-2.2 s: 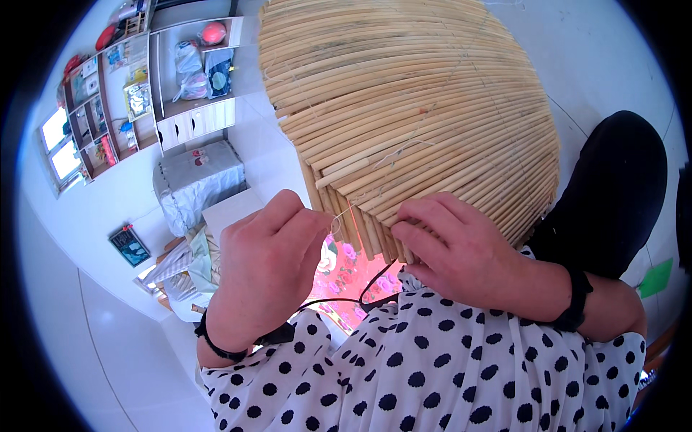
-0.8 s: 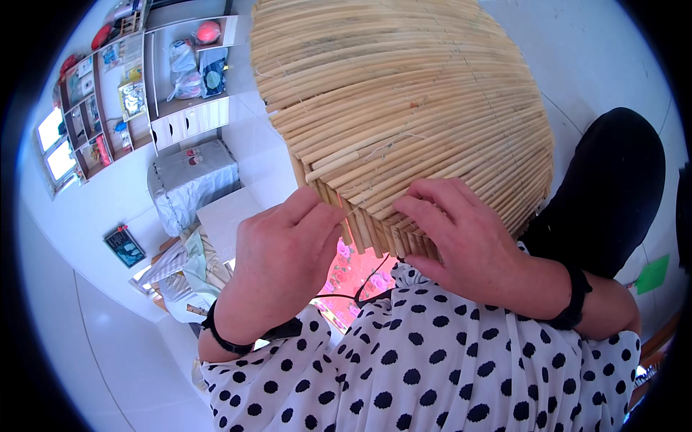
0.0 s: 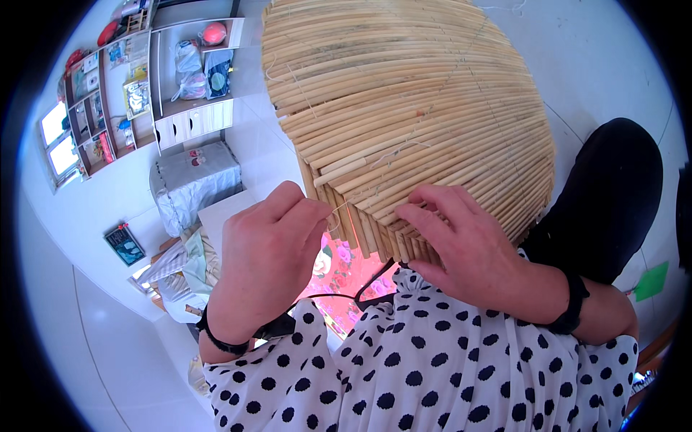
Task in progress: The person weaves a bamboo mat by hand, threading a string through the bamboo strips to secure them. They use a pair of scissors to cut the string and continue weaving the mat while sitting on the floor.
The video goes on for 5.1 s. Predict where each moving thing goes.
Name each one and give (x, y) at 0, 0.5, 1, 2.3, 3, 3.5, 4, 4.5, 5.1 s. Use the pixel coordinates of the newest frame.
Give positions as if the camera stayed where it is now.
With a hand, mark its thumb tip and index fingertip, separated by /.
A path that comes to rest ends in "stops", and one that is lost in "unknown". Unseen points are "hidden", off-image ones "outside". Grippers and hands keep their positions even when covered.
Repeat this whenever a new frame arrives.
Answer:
round bamboo mat with untrimmed edges: (409, 117) (410, 116) (409, 116) (410, 118) (408, 115) (399, 117) (393, 117) (395, 114) (399, 112)
white string with needle: (338, 207) (344, 210) (343, 214) (346, 222) (343, 217) (331, 206) stops
left hand: (316, 224)/(322, 214) (324, 223)/(328, 215) (324, 224)/(327, 218) (329, 232)/(331, 227) (321, 230)/(326, 221) (309, 220)/(313, 210) stops
right hand: (422, 260)/(409, 214) (422, 263)/(408, 215) (422, 261)/(409, 215) (421, 260)/(410, 216) (423, 260)/(409, 214) (425, 254)/(411, 207) (401, 234)/(379, 191) (405, 240)/(374, 196) (406, 245)/(372, 198)

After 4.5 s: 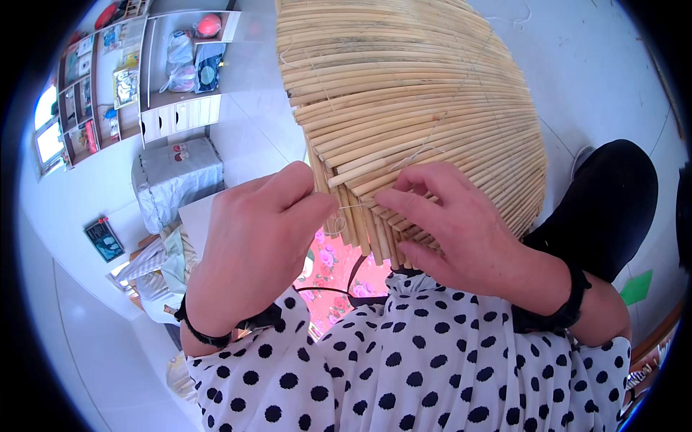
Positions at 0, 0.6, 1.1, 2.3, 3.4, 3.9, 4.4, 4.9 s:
white string with needle: (343, 208) (343, 206) (346, 206) (347, 204) (355, 225) (354, 214) (353, 203) (348, 207)
left hand: (316, 215)/(323, 204) (314, 218)/(323, 205) (322, 215)/(326, 207) (315, 214)/(327, 202) (341, 213)/(347, 207) (347, 225)/(352, 217) (326, 214)/(334, 205) (320, 216)/(327, 208)
right hand: (412, 245)/(385, 199) (412, 251)/(384, 201) (415, 249)/(389, 204) (416, 248)/(389, 202) (413, 244)/(401, 175) (414, 245)/(404, 178) (413, 248)/(396, 195) (416, 247)/(392, 201)

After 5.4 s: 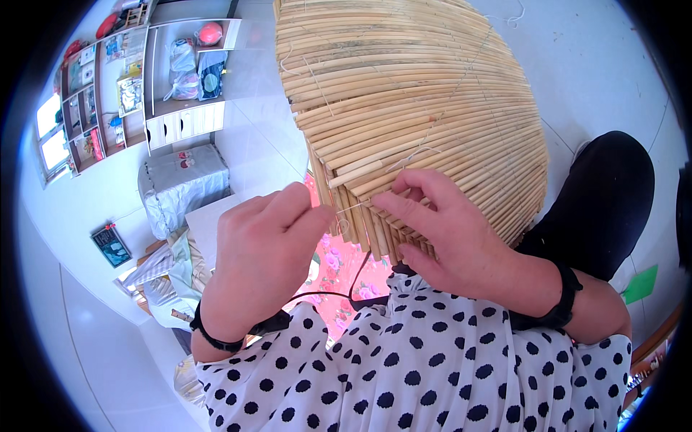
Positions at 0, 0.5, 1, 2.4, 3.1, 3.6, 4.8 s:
round bamboo mat with untrimmed edges: (411, 113) (412, 113) (411, 114) (410, 114) (405, 108) (410, 99) (413, 101)
white string with needle: (343, 211) (355, 223) (365, 202) (268, 198) (335, 181) hidden hidden
left hand: (309, 228)/(321, 215) (334, 223)/(341, 210) (341, 227)/(360, 198) (242, 189)/(243, 182) (316, 182)/(316, 177) (385, 180)/(389, 153) (376, 173)/(386, 166)
right hand: (410, 246)/(379, 201) (414, 245)/(382, 201) (414, 245)/(378, 199) (417, 228)/(382, 194) (428, 227)/(396, 186) (434, 227)/(402, 182) (441, 228)/(415, 181)

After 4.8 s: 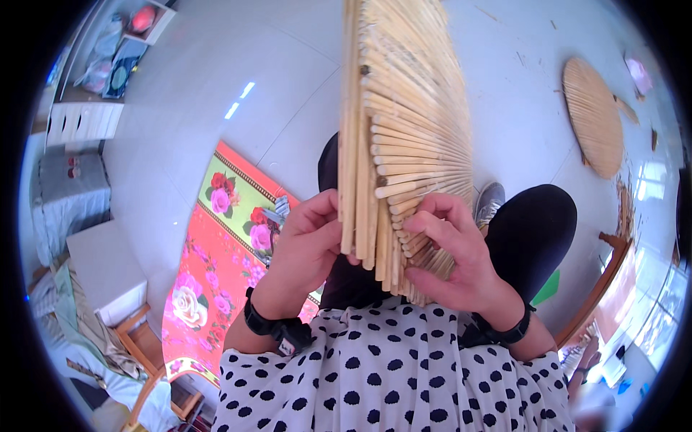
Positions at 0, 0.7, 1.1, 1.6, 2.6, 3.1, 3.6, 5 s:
round bamboo mat with untrimmed edges: (404, 140) (410, 143) (406, 143) (407, 144) (403, 145) (406, 147) (409, 149) (431, 146)
white string with needle: hidden hidden (318, 217) (355, 255) (319, 218) (319, 232) (323, 236) hidden
left hand: (347, 212)/(356, 205) (330, 221)/(352, 229) (288, 187)/(314, 195) (340, 236)/(364, 235) (301, 195)/(317, 210) (299, 211)/(317, 215) (306, 213)/(319, 237) (356, 264)/(380, 224)

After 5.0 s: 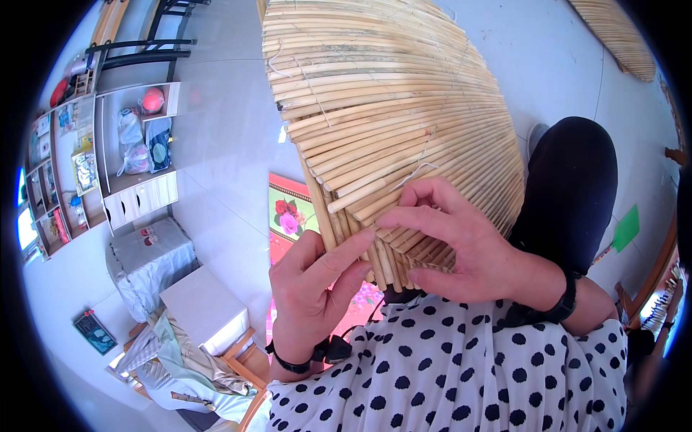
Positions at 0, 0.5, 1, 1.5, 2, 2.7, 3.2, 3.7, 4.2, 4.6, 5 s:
round bamboo mat with untrimmed edges: (398, 132) (398, 130) (397, 130) (383, 134) (385, 132) (406, 139) (420, 127) (503, 113) (536, 91) (502, 87) (485, 118)
white string with needle: hidden hidden (306, 229) (329, 242) (347, 228) (402, 248) (380, 195) (406, 214) (394, 209) (391, 250) (483, 240)
left hand: (366, 269)/(367, 230) (365, 265)/(363, 230) (339, 276)/(293, 217) (298, 258)/(305, 244) (308, 234)/(315, 225) (375, 232)/(385, 221) (353, 210)/(355, 203) (358, 191)/(360, 177) (316, 203)/(325, 196) (329, 226)/(339, 215) (465, 262)/(469, 260)
right hand: (417, 272)/(385, 223) (420, 271)/(390, 219) (422, 273)/(389, 224) (430, 264)/(404, 207) (437, 255)/(430, 179) (442, 242)/(465, 166) (473, 240)/(545, 153) (549, 199)/(575, 144) (629, 133)/(631, 96) (618, 171)/(622, 137) (546, 286)/(571, 252)

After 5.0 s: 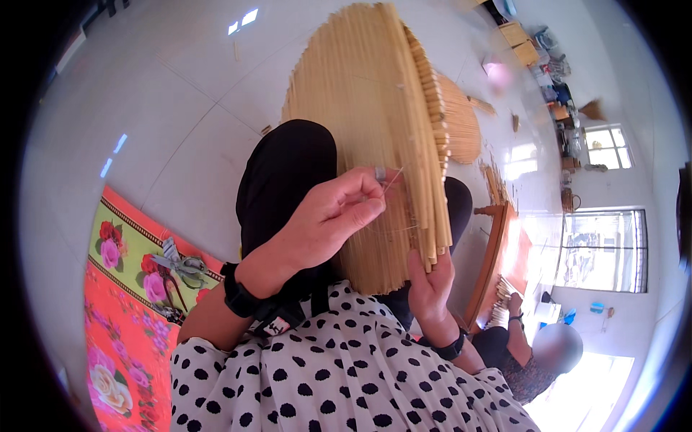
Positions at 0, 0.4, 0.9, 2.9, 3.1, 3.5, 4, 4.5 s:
round bamboo mat with untrimmed edges: (370, 143) (372, 131) (379, 145) (389, 161) (382, 169) (386, 159) stops
white string with needle: (389, 186) (398, 226) (388, 218) hidden hidden (326, 190) (418, 218) (416, 218)
left hand: (376, 205)/(376, 207) (428, 179)/(421, 183) (387, 163)/(385, 168) unknown
right hand: (413, 251)/(425, 224) (409, 248)/(427, 211) (436, 226)/(439, 219) (394, 246)/(411, 211) (411, 237)/(422, 212) (439, 230)/(444, 219) (433, 230)/(440, 220) (433, 231)/(440, 220)

